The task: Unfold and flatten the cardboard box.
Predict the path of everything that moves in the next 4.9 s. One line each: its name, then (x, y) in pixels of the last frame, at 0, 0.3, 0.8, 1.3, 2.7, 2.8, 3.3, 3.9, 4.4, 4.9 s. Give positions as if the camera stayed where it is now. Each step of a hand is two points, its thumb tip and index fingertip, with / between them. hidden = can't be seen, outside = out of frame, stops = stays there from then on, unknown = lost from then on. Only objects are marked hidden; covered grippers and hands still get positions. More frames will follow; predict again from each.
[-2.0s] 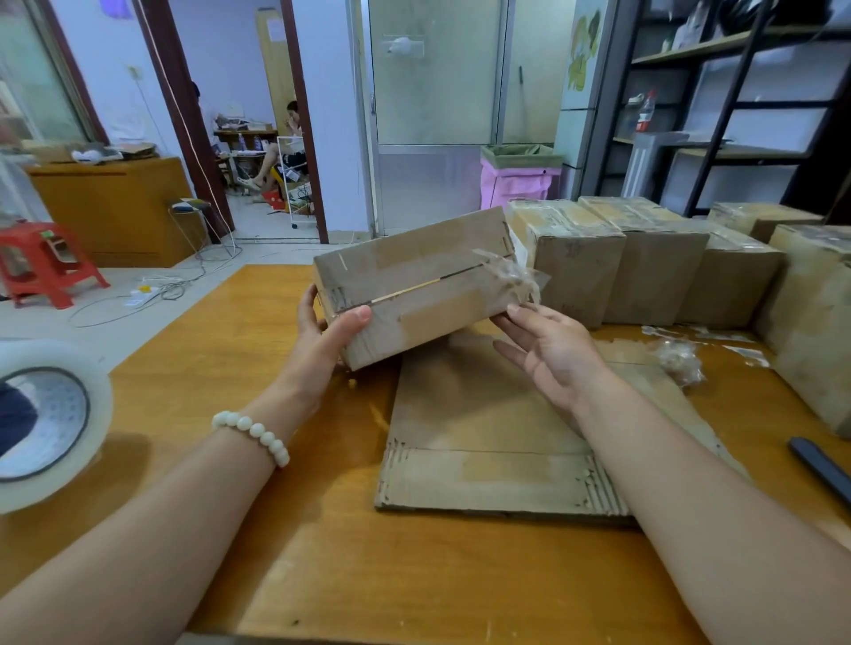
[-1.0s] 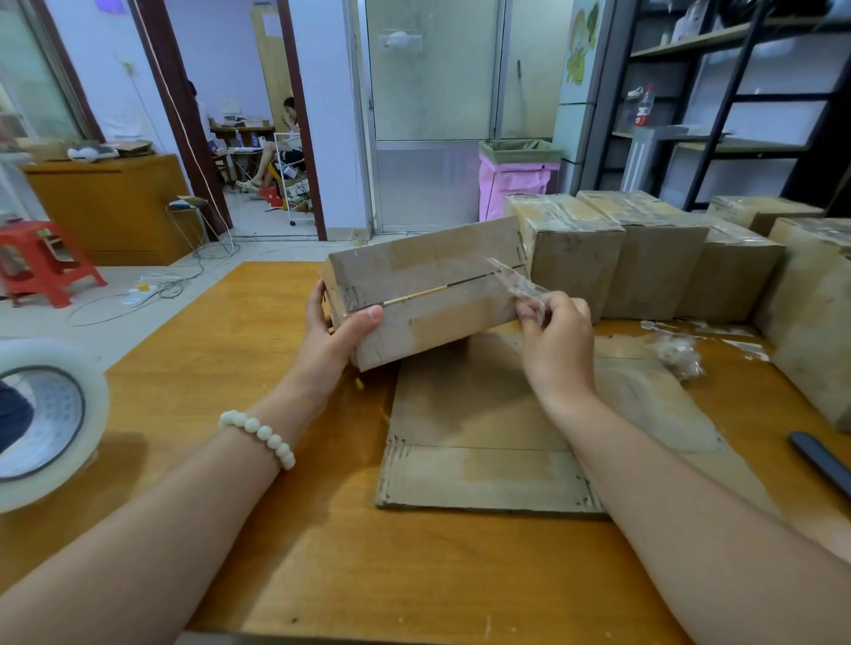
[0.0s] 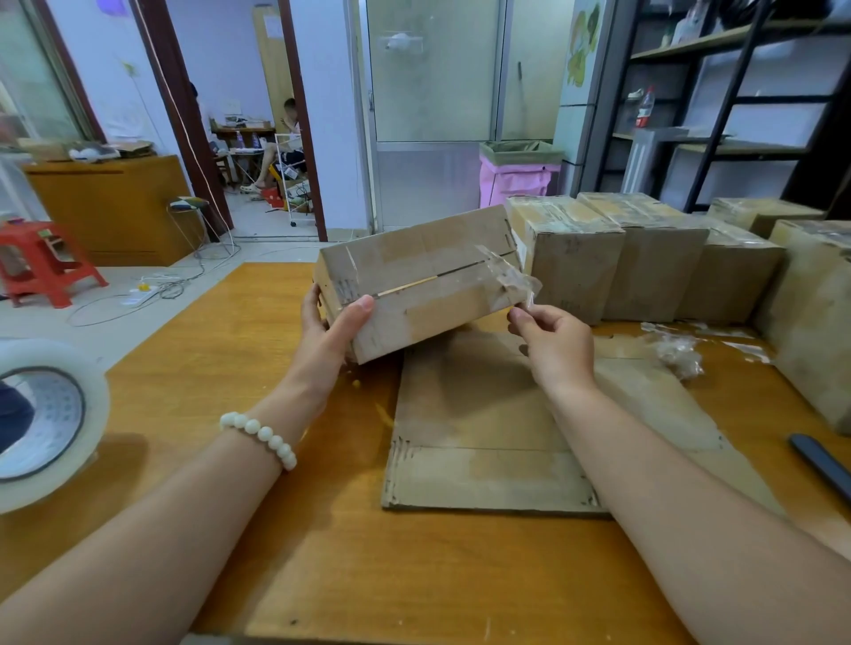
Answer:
small brown cardboard box: (420, 283) (427, 281) (428, 271) (428, 271) (433, 266) (431, 266) (427, 273) (422, 278) (426, 291) (431, 293)
strip of clear packing tape: (513, 278) (520, 274) (516, 245) (514, 235) (516, 227) (514, 226) (524, 245) (518, 262) (531, 284) (520, 285)
left hand: (377, 304)/(324, 276) (378, 303)/(336, 278) (364, 293)/(359, 290) (355, 291)/(368, 296) (362, 294)/(375, 294) (361, 294)/(374, 294) (363, 301)/(347, 288) (362, 307)/(334, 286) (368, 313)/(336, 285) (374, 317)/(334, 277)
right hand: (515, 306)/(508, 310) (525, 299)/(524, 304) (533, 280)/(540, 283) (545, 273)/(547, 279) (554, 265)/(552, 272) (552, 268)/(551, 274) (531, 298)/(524, 305) (501, 307)/(489, 317) (500, 318)/(490, 332) (507, 322)/(538, 346)

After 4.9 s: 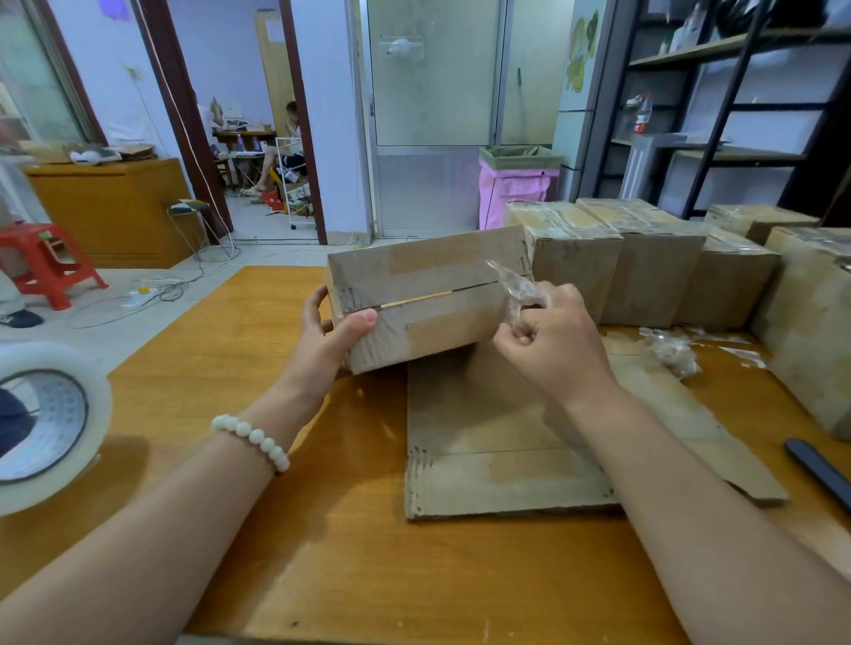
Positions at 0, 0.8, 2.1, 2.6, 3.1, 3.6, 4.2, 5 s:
small brown cardboard box: (431, 298) (428, 310) (437, 322) (431, 320) (437, 324) (435, 315) (436, 316) (441, 311)
strip of clear packing tape: (519, 290) (522, 300) (509, 315) (492, 313) (487, 319) (485, 325) (478, 326) (449, 355)
left hand: (375, 322)/(335, 281) (378, 334)/(328, 279) (410, 359)/(345, 278) (404, 356)/(341, 281) (419, 364)/(347, 281) (427, 397)/(335, 286) stops
right hand: (506, 326)/(537, 351) (539, 309)/(554, 298) (507, 308)/(535, 316) (493, 311)/(484, 322) (492, 309)/(498, 319) (483, 320)/(490, 316) (485, 317)/(495, 317) (432, 342)/(456, 339)

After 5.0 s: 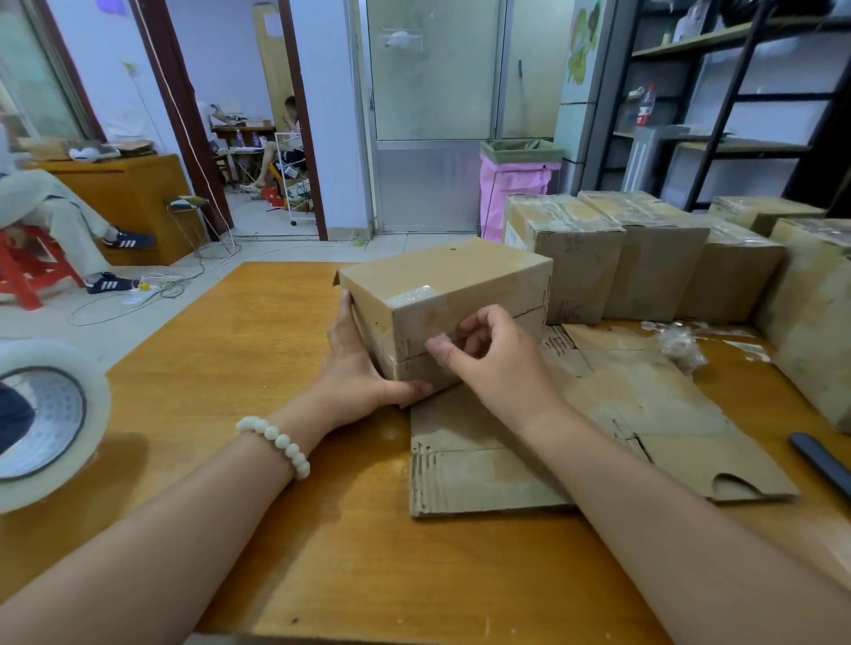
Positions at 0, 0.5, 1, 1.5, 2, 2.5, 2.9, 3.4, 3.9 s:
small brown cardboard box: (441, 306) (445, 306) (444, 295) (444, 288) (447, 291) (428, 278) (423, 279) (422, 288) (418, 299)
strip of clear packing tape: (449, 351) (442, 361) (440, 334) (449, 346) (454, 331) (454, 344) (449, 341) (432, 339) (438, 317)
left hand: (433, 391)/(340, 277) (435, 393)/(342, 278) (439, 386)/(335, 273) (439, 384)/(349, 268) (436, 394)/(342, 273) (438, 388)/(352, 264) (436, 378)/(352, 261) (427, 373)/(329, 265) (423, 366)/(325, 275)
right hand: (432, 338)/(456, 334) (431, 325)/(454, 331) (437, 324)/(450, 337) (454, 296)/(454, 322) (452, 312)/(461, 326) (456, 311)/(458, 318) (461, 313)/(463, 325) (454, 310)/(460, 323) (442, 322)/(472, 299)

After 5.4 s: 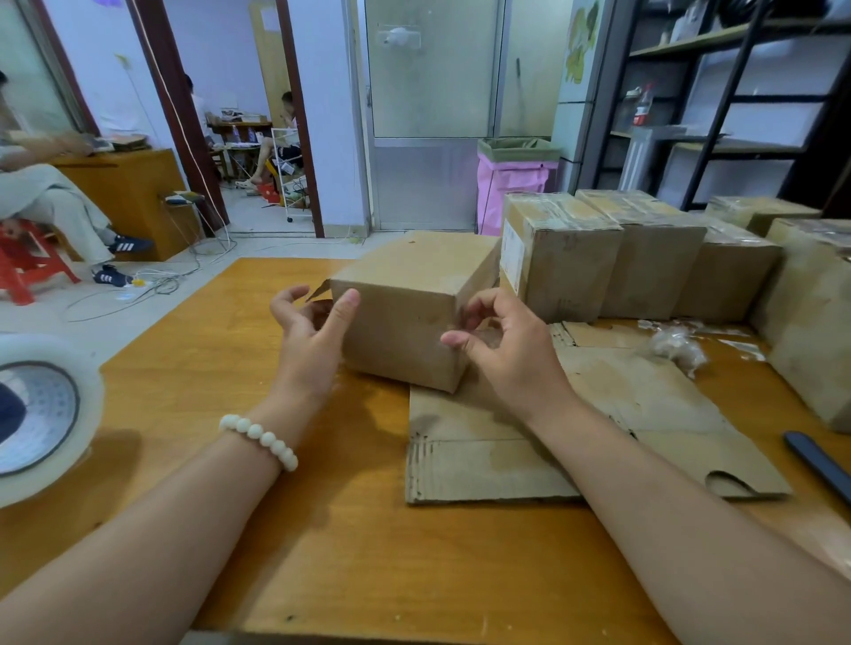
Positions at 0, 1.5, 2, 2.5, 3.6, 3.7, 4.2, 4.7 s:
small brown cardboard box: (412, 306) (374, 300) (376, 299) (378, 295) (387, 285) (388, 285) (397, 287) (404, 286)
strip of clear packing tape: (463, 338) (440, 335) (416, 375) (432, 360) (450, 338) (449, 339) (454, 347) (509, 326)
left hand: (355, 285)/(313, 281) (329, 283)/(271, 273) (390, 311)/(327, 267) (373, 294)/(315, 268) (413, 364)/(408, 363) (410, 364)/(402, 370) (406, 350)/(390, 360) (374, 345)/(358, 356)
right hand: (442, 333)/(465, 320) (450, 326)/(445, 333) (388, 389)/(411, 387) (411, 368)/(411, 341) (429, 348)/(436, 344) (426, 349)/(434, 345) (451, 354)/(440, 348) (510, 334)/(493, 323)

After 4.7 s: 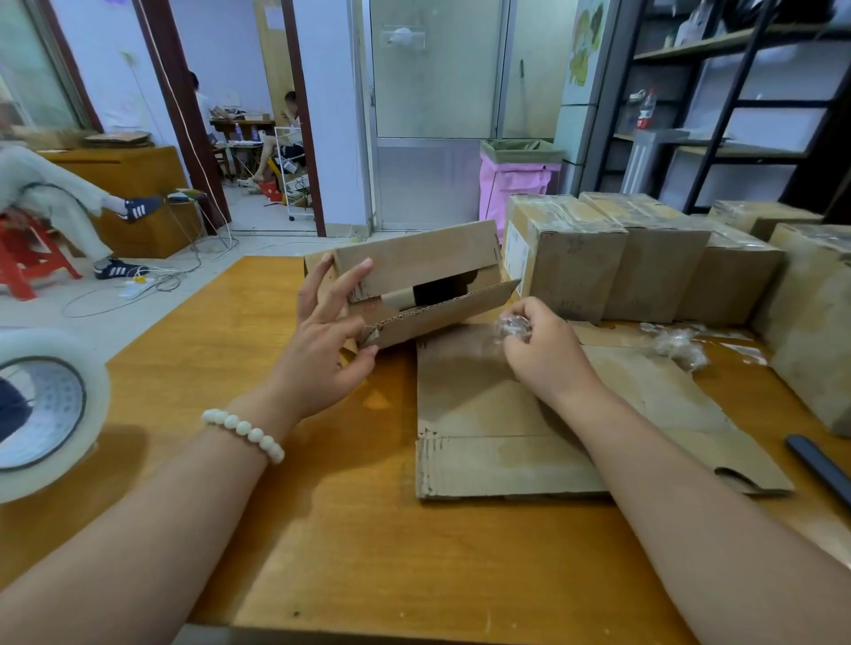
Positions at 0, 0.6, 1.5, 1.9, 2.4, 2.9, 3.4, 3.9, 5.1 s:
small brown cardboard box: (410, 286) (422, 290) stops
strip of clear packing tape: (513, 327) (493, 361) (467, 369) (452, 367) (624, 306) (724, 338) (656, 316) hidden (634, 339)
flattened cardboard box: (561, 410) (543, 419) (525, 426) stops
crumpled wad of clear tape: (679, 347) (679, 347) (679, 347) (679, 347) (715, 354) (745, 360) (742, 367) (739, 375) (751, 390)
left hand: (379, 344)/(363, 355) (394, 357)/(378, 364) (395, 359)/(381, 366) (406, 366)/(390, 369) (402, 359)/(383, 368) (401, 359)/(382, 369) (411, 362)/(391, 371) stops
right hand: (515, 335)/(498, 324) (489, 377)/(486, 365) (474, 362)/(489, 361) (431, 384)/(453, 365) (628, 316)/(671, 275) (663, 322)/(666, 293) (673, 312)/(653, 288) (676, 298)/(651, 288) (651, 302)/(666, 296)

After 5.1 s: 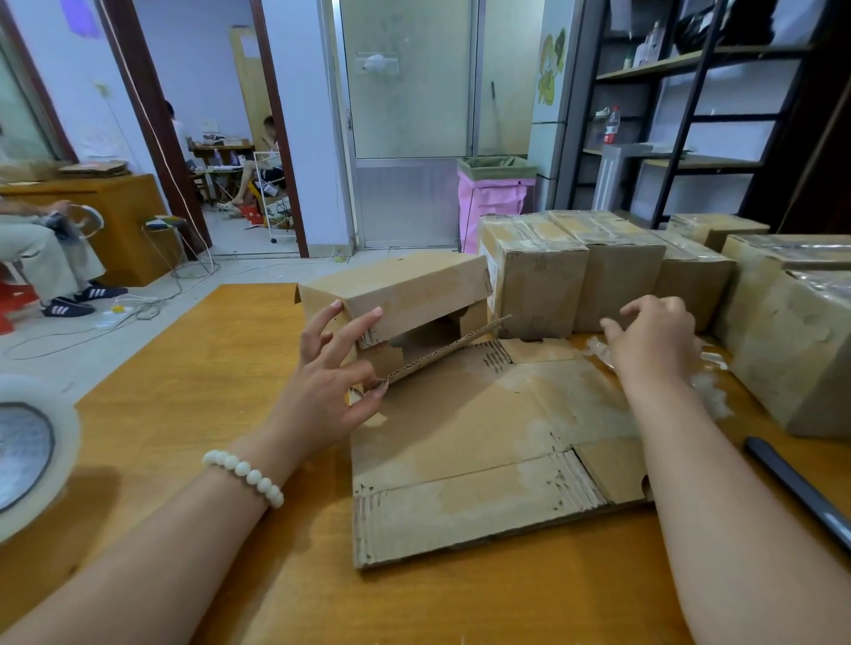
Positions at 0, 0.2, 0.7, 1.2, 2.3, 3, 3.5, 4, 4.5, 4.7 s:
small brown cardboard box: (399, 314) (400, 314) (401, 314) (401, 314) (401, 328) (383, 337) (373, 336) (387, 337) (381, 344) (381, 344)
strip of clear packing tape: (601, 351) hidden hidden hidden (632, 351) stops
crumpled wad of clear tape: (709, 395) (704, 398) (594, 374) hidden (681, 374) stops
left hand: (387, 387)/(368, 394) (389, 386)/(370, 395) (391, 388)/(375, 396) (392, 388)/(375, 397) (306, 308)/(327, 311) (303, 302)/(319, 309) (318, 322)/(294, 304) (364, 348)/(354, 335) (280, 303)/(263, 309) (301, 315)/(230, 283)
right hand: (614, 315)/(628, 308) (604, 286)/(599, 297) (641, 283)/(621, 264) (541, 335)/(550, 355) (403, 404)/(410, 355) (421, 381)/(421, 356) (430, 376)/(454, 373) (469, 335)/(504, 297) (389, 370)/(392, 305) (375, 378)/(397, 318)

